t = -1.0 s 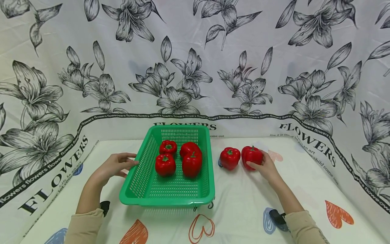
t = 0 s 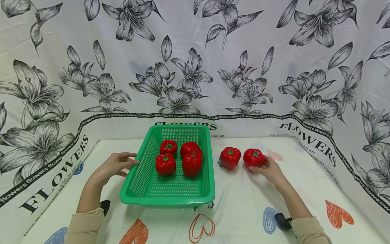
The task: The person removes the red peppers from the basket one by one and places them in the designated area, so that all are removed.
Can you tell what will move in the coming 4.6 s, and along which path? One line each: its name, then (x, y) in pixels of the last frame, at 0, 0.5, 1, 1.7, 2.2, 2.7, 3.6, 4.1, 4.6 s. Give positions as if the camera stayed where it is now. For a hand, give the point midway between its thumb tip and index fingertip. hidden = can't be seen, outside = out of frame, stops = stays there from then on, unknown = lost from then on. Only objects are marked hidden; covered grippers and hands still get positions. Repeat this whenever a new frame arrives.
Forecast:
right hand: (253, 162) (257, 155) (256, 148) (240, 142) (223, 142) (207, 144) (187, 148) (184, 148) (182, 151)

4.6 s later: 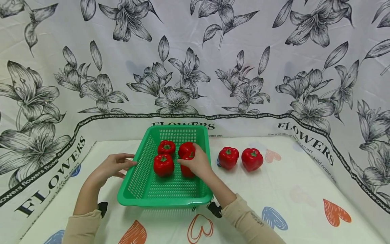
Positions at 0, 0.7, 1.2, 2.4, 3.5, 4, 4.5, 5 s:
red bell pepper: (188, 165) (187, 165) (186, 166) (183, 167) (184, 164) (187, 159) (198, 151) (211, 146)
right hand: (180, 151) (181, 153) (179, 158) (180, 163) (181, 157) (185, 153) (197, 146) (213, 141)

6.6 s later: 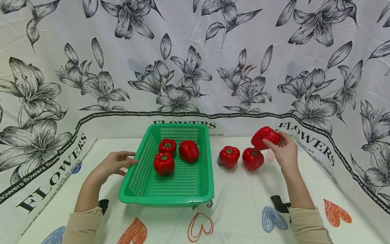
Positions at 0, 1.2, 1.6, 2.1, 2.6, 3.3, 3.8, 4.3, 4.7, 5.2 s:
red bell pepper: (265, 138) (276, 155) (276, 157) stops
right hand: (271, 135) (280, 152) (278, 154) (277, 154) (276, 154) (274, 147) (265, 142) (249, 138) (234, 137) (219, 139)

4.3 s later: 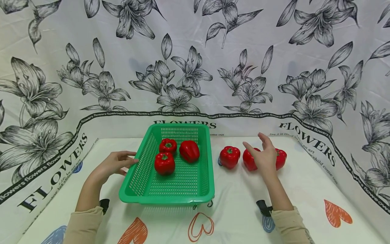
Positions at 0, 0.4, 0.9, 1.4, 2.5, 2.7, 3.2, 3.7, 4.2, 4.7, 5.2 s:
right hand: (249, 138) (235, 137) (220, 139) (206, 142) (180, 149) (176, 152) (169, 156) (165, 143) (162, 133) (156, 139) (156, 152)

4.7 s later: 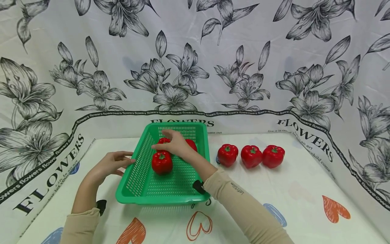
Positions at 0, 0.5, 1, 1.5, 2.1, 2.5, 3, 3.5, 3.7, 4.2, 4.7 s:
red bell pepper: (162, 163) (162, 163) (162, 163) (162, 163) (161, 164) (159, 165) (157, 163) (155, 154) (156, 151) (162, 145) (181, 142)
right hand: (152, 139) (153, 152) (154, 155) (154, 158) (154, 160) (154, 161) (153, 159) (151, 151) (153, 147) (160, 142) (181, 140)

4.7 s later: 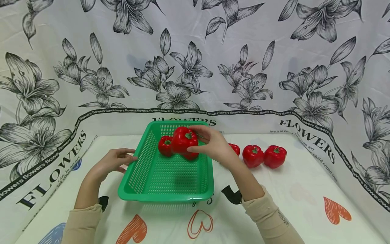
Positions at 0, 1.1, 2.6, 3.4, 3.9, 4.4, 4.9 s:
red bell pepper: (185, 140) (226, 155) hidden (227, 172) stops
right hand: (184, 139) (228, 154) unknown

